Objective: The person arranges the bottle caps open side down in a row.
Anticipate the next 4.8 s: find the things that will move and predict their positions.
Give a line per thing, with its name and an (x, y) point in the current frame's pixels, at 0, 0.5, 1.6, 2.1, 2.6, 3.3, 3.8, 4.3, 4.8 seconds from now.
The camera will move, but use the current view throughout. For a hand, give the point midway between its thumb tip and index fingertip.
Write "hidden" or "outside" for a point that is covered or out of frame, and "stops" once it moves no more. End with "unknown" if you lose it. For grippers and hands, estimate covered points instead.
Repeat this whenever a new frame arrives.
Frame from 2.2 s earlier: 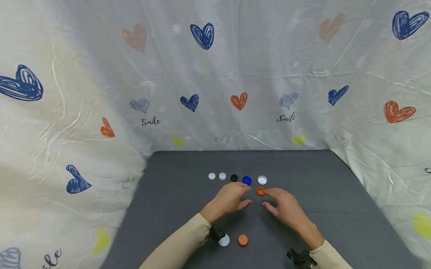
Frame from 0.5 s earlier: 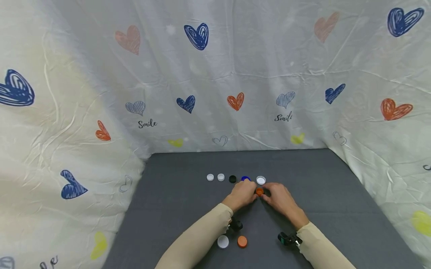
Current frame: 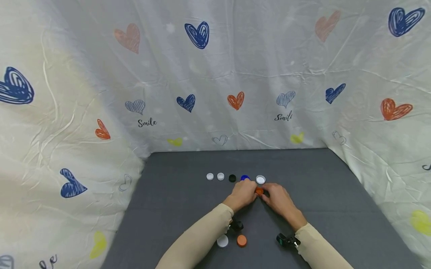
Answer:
orange bottle cap: (259, 191) (259, 189) (247, 185) (242, 190) (240, 191) (240, 191) (237, 192) (239, 192) (242, 196)
left hand: (254, 193) (255, 189) (245, 187) (239, 191) (236, 192) (235, 192) (234, 192) (232, 193) (239, 197)
right hand: (260, 194) (259, 190) (248, 188) (242, 191) (240, 193) (240, 192) (239, 194) (240, 194) (243, 198)

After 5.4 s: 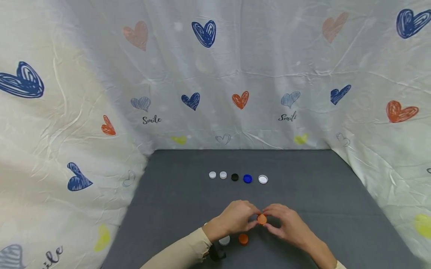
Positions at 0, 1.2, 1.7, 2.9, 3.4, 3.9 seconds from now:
orange bottle cap: (262, 220) (262, 233) stops
left hand: (259, 220) (256, 235) (244, 215) (209, 177) stops
right hand: (261, 221) (261, 235) (257, 218) (224, 176) (217, 173) (215, 175)

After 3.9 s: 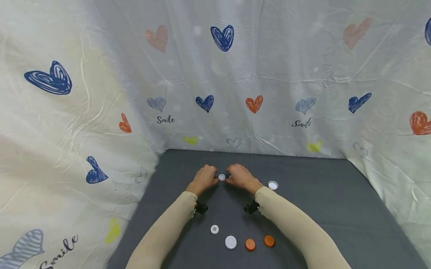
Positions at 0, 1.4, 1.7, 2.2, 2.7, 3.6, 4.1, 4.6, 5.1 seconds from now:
white bottle cap with green logo: (222, 177) (223, 176) (224, 176) (227, 177) (230, 183) (235, 190) (234, 189) (233, 191) (236, 192)
left hand: (217, 177) (219, 177) (220, 177) (222, 178) (225, 184) (230, 191) stops
right hand: (224, 177) (224, 178) (225, 177) (227, 178) (229, 184) (233, 192) stops

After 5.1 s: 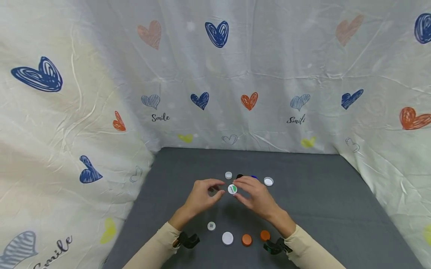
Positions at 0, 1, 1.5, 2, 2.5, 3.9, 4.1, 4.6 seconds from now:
white bottle cap with green logo: (232, 189) (222, 192) (213, 199) (211, 206) stops
left hand: (224, 189) (219, 192) (209, 201) (205, 209) (204, 209) (222, 172) (223, 172) (223, 177)
right hand: (231, 191) (222, 193) (213, 201) (210, 208) (210, 208) (230, 173) (230, 173) (232, 177)

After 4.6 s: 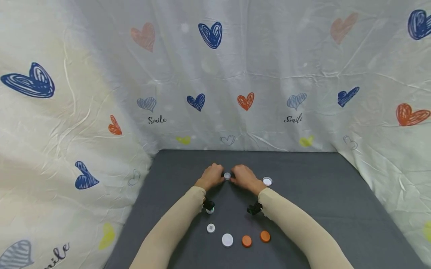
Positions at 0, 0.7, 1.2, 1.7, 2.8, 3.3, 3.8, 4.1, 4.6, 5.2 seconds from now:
small plain white bottle cap: (227, 176) (228, 175) (229, 171) (230, 173) (230, 188) (232, 186) (230, 185) (228, 185) (231, 189) (231, 191)
left hand: (221, 178) (224, 175) (226, 171) (227, 174) (227, 190) (228, 188) (226, 188) (225, 187) (226, 190) (229, 193)
right hand: (230, 178) (229, 176) (229, 172) (230, 174) (231, 190) (231, 188) (234, 186) (233, 189) (230, 191) (231, 193)

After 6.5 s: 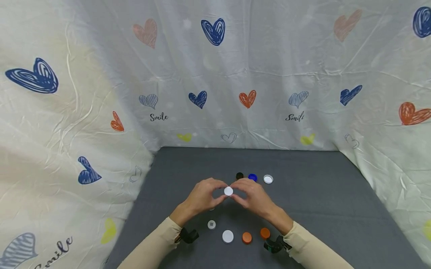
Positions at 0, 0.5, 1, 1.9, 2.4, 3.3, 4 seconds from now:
small plain white bottle cap: (228, 191) (226, 202) (225, 208) stops
left hand: (226, 193) (224, 202) (222, 210) (223, 189) (229, 178) (234, 174) (236, 176)
right hand: (229, 193) (226, 203) (225, 209) (234, 188) (240, 178) (243, 175) (243, 179)

